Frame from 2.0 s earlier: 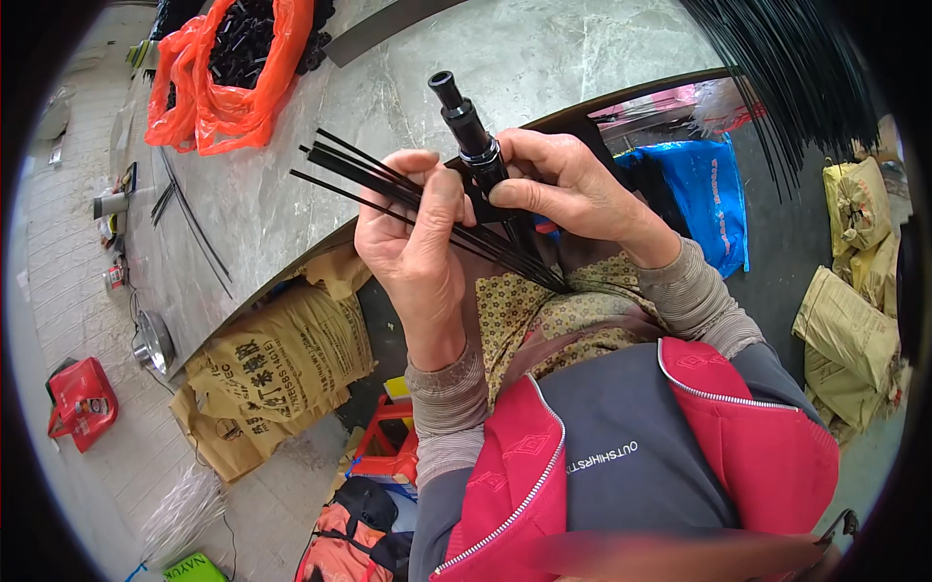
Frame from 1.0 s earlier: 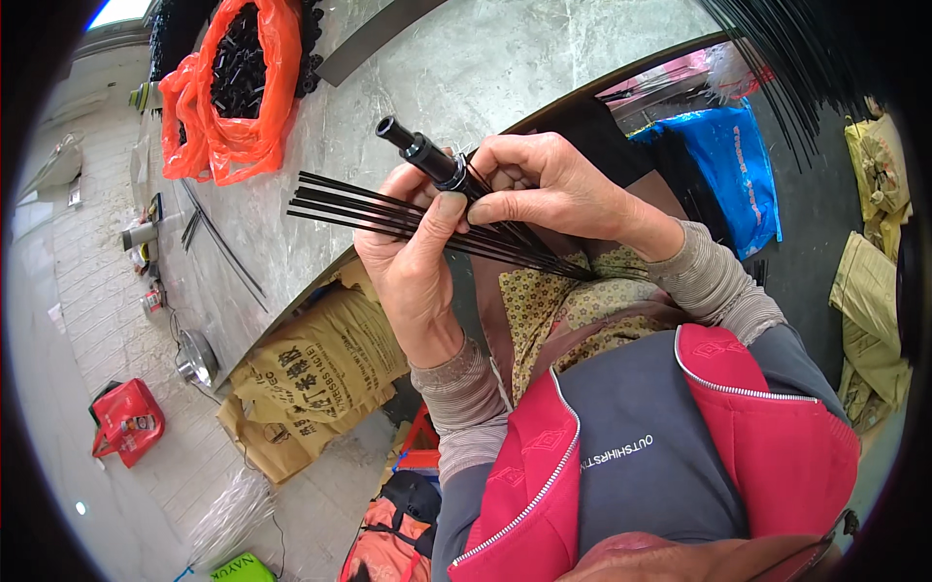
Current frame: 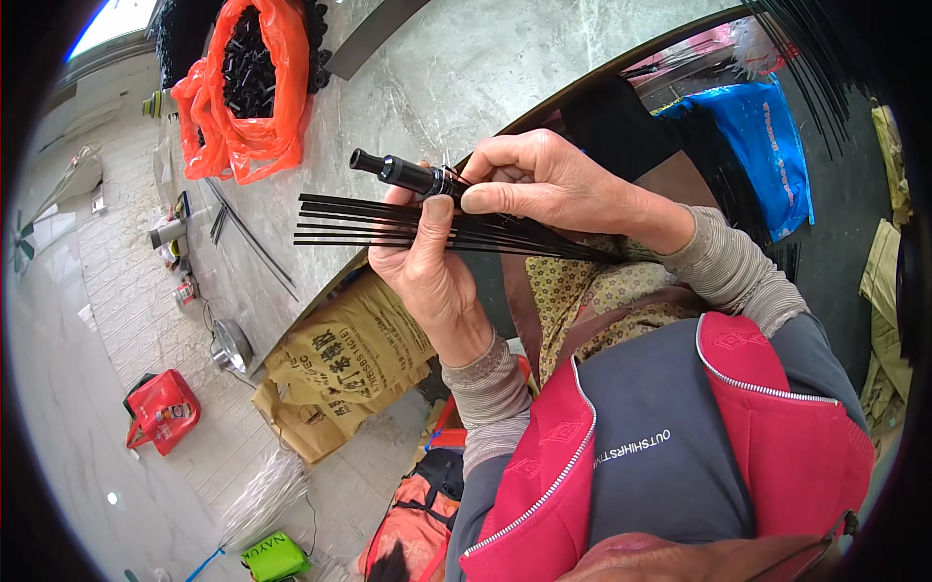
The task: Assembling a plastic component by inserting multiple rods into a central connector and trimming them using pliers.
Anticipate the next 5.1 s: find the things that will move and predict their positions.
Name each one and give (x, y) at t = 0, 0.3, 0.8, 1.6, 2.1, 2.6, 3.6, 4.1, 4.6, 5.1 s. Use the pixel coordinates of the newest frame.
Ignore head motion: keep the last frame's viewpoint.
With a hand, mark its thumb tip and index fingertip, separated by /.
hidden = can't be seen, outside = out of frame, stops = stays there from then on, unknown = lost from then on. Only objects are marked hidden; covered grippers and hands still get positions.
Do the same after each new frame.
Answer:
black connector with thin rods: (447, 198) (444, 200) (438, 210) (434, 211) (439, 209) (429, 222) (443, 222) (442, 224) (434, 205) (444, 223)
yellow-handled pliers: hidden hidden hidden hidden hidden hidden hidden hidden outside (510, 33)
left hand: (442, 197)/(412, 170) (442, 200)/(415, 181) (443, 207)/(417, 194) (433, 207)/(414, 183) (444, 206)/(420, 179) (439, 210)/(415, 192) (461, 214)/(438, 185) (458, 212)/(447, 191) (447, 196)/(432, 171) (462, 216)/(440, 188)
right hand: (471, 203)/(470, 196) (461, 200)/(464, 201) (461, 198)/(468, 212) (456, 206)/(466, 205) (455, 200)/(473, 201) (461, 211)/(466, 215) (472, 220)/(451, 191) (471, 226)/(472, 208) outside (578, 62)/(565, 58)

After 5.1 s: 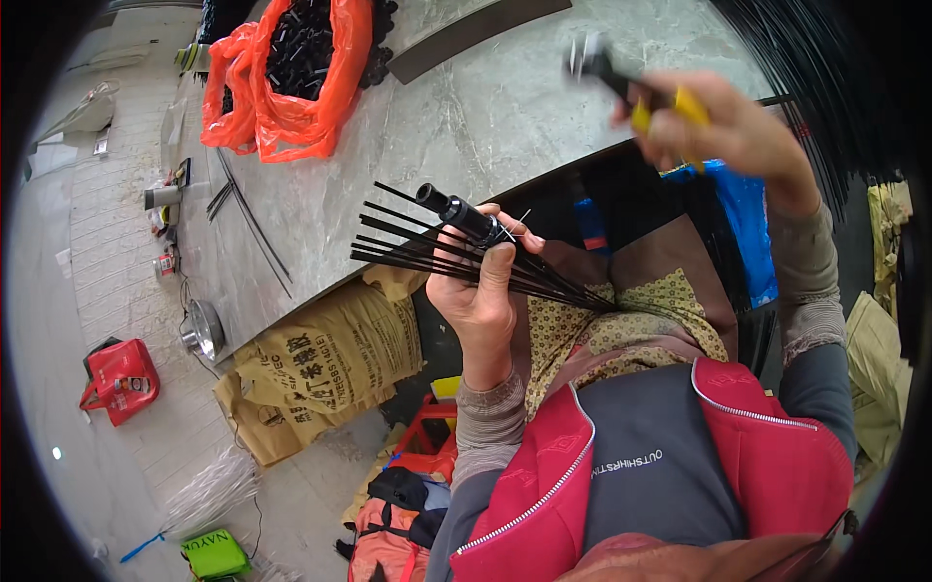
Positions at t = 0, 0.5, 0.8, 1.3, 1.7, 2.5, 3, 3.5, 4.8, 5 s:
black connector with thin rods: (491, 244) (512, 260) (512, 264) (513, 261) (511, 260) (516, 261) (523, 261) (526, 256) (509, 244) (510, 243)
yellow-handled pliers: (635, 95) (610, 176) (611, 199) (612, 245) (609, 193) (625, 261) (627, 258) (624, 247) (600, 225) (599, 220)
left hand: (512, 241)/(493, 210) (535, 259)/(515, 225) (533, 259)/(512, 225) (533, 253)/(508, 219) (536, 259)/(515, 222) (541, 262)/(508, 223) (548, 262)/(510, 224) (550, 256)/(517, 218) (533, 242)/(502, 211) (535, 243)/(503, 211)
right hand: (651, 127)/(632, 118) (578, 232)/(563, 181) (567, 251)/(558, 204) (566, 257)/(565, 218) (570, 246)/(566, 202) (641, 288)/(627, 257) (651, 283)/(649, 242) (654, 279)/(646, 234) (645, 222)/(596, 171) (640, 211)/(588, 166)

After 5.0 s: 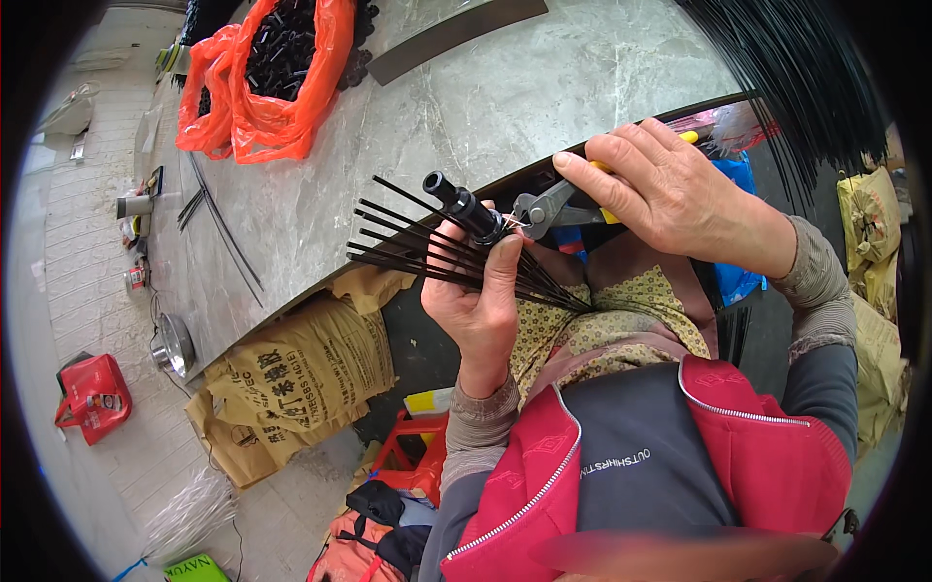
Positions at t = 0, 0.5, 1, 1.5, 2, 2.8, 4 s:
black connector with thin rods: (489, 237) (489, 236) (488, 235) (498, 235) (505, 239) (512, 222) (504, 232)
yellow-handled pliers: (582, 199) (574, 182) (576, 185) (598, 226) (605, 250) (612, 236) (596, 232)
right hand: (616, 202)/(566, 157) (610, 183)/(551, 145) (613, 177)/(568, 135) (626, 249)/(601, 197) (649, 325)/(614, 284) (653, 270)/(622, 229) (629, 263)/(615, 189)

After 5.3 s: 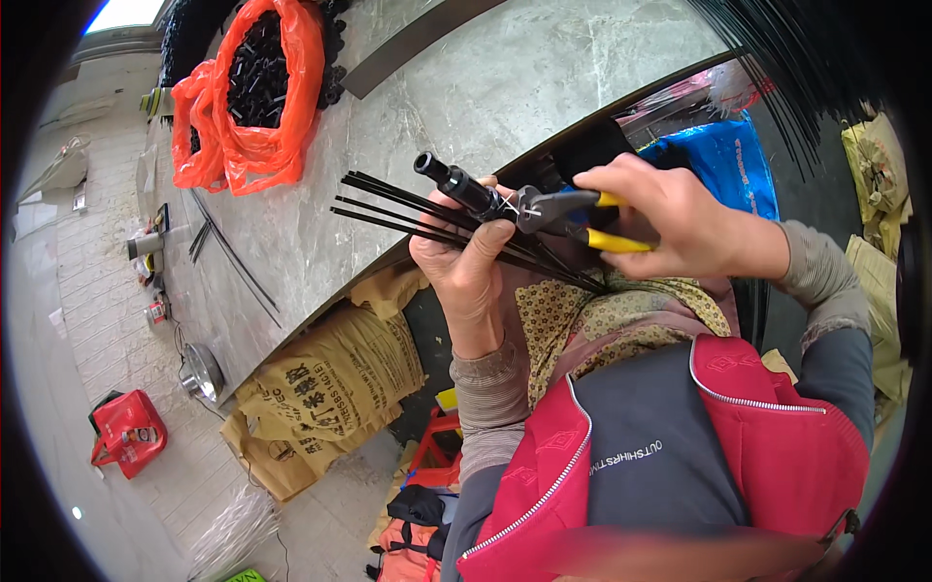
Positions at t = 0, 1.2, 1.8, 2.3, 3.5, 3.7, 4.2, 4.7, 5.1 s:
black connector with thin rods: (489, 218) (508, 223) (490, 223) (485, 228) (487, 252) (480, 262) (457, 276) (452, 275) (465, 265)
yellow-handled pliers: (587, 218) (611, 223) (603, 228) (597, 228) (529, 159) (516, 161) (534, 209) (531, 248) (546, 225)
left hand: (515, 225)/(477, 187) (536, 229)/(491, 193) (514, 231)/(480, 183) (508, 235)/(472, 192) (518, 263)/(467, 215) (506, 269)/(461, 229) (473, 268)/(451, 236) (468, 268)/(446, 236) (480, 257)/(460, 227)
right hand: (619, 262)/(587, 203) (661, 257)/(599, 197) (631, 261)/(608, 228) (624, 273)/(594, 235) (514, 248)/(496, 165) (507, 256)/(489, 171) (517, 284)/(494, 193) (520, 304)/(502, 241) (548, 292)/(514, 226)

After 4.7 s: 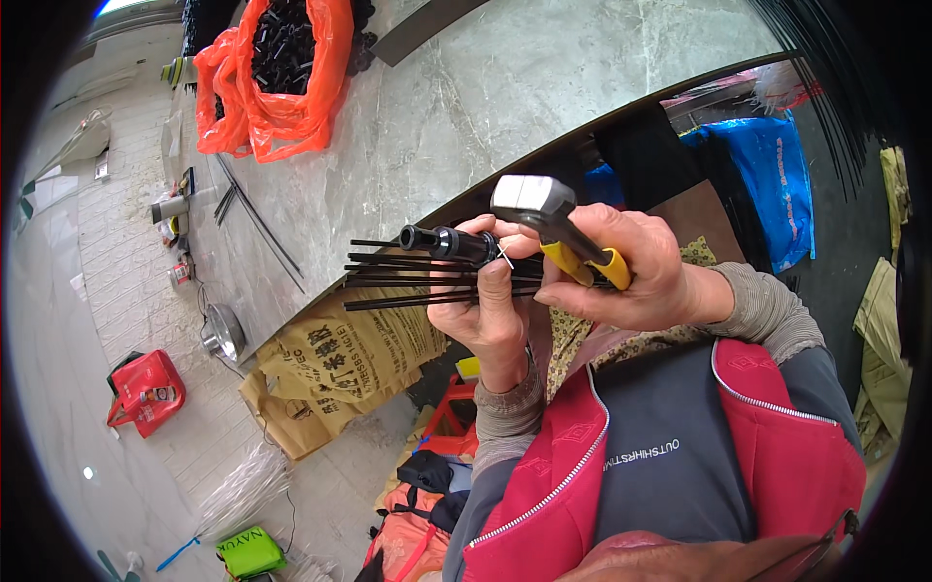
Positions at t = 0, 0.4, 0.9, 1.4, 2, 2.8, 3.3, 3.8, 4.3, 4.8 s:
black connector with thin rods: (484, 259) (498, 251) (522, 262) (522, 263) (523, 260) (529, 258) (529, 253) (509, 243) (516, 236) (518, 249)
yellow-handled pliers: (568, 239) (587, 218) (601, 206) (596, 215) (628, 193) (642, 228) (635, 213) (604, 208) (626, 189) (628, 214)
left hand: (501, 253)/(479, 217) (514, 244)/(495, 209) (542, 259)/(515, 219) (543, 253)/(516, 219) (546, 258)/(524, 218) (556, 254)/(532, 219) (553, 248)/(527, 215) (534, 237)/(508, 206) (545, 231)/(512, 200) (551, 251)/(514, 204)
right hand: (551, 295)/(539, 230) (582, 287)/(553, 216) (580, 280)/(560, 195) (570, 269)/(555, 202) (657, 262)/(617, 201) (693, 281)/(636, 210) (687, 244)/(633, 193) (663, 188)/(620, 171) (667, 189)/(616, 131) (665, 263)/(629, 184)

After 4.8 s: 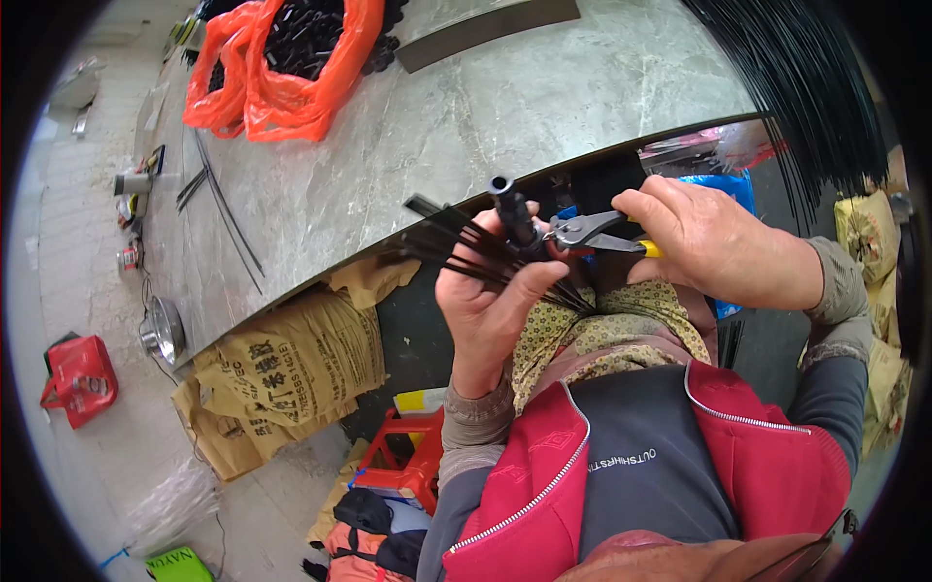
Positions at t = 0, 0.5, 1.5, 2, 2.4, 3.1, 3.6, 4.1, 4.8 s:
black connector with thin rods: (523, 253) (520, 256) (524, 258) (533, 257) (516, 232) (553, 253) (550, 240) (529, 218) (553, 237)
yellow-handled pliers: (619, 233) (622, 260) (617, 270) (631, 263) (617, 222) (652, 279) (645, 254) (632, 212) (643, 282)
left hand: (554, 257)/(524, 210) (551, 270)/(529, 227) (556, 273)/(534, 228) (567, 273)/(549, 229) (546, 245)/(526, 209) (581, 272)/(573, 227) (580, 256)/(565, 211) (556, 226)/(533, 189) (579, 265)/(573, 214)
right hand: (647, 279)/(626, 205) (662, 306)/(640, 244) (641, 307)/(626, 280) (669, 334)/(666, 286) (646, 248)/(627, 188) (679, 315)/(640, 298) (669, 330)/(682, 298) (657, 231)/(648, 168) (668, 299)/(645, 309)

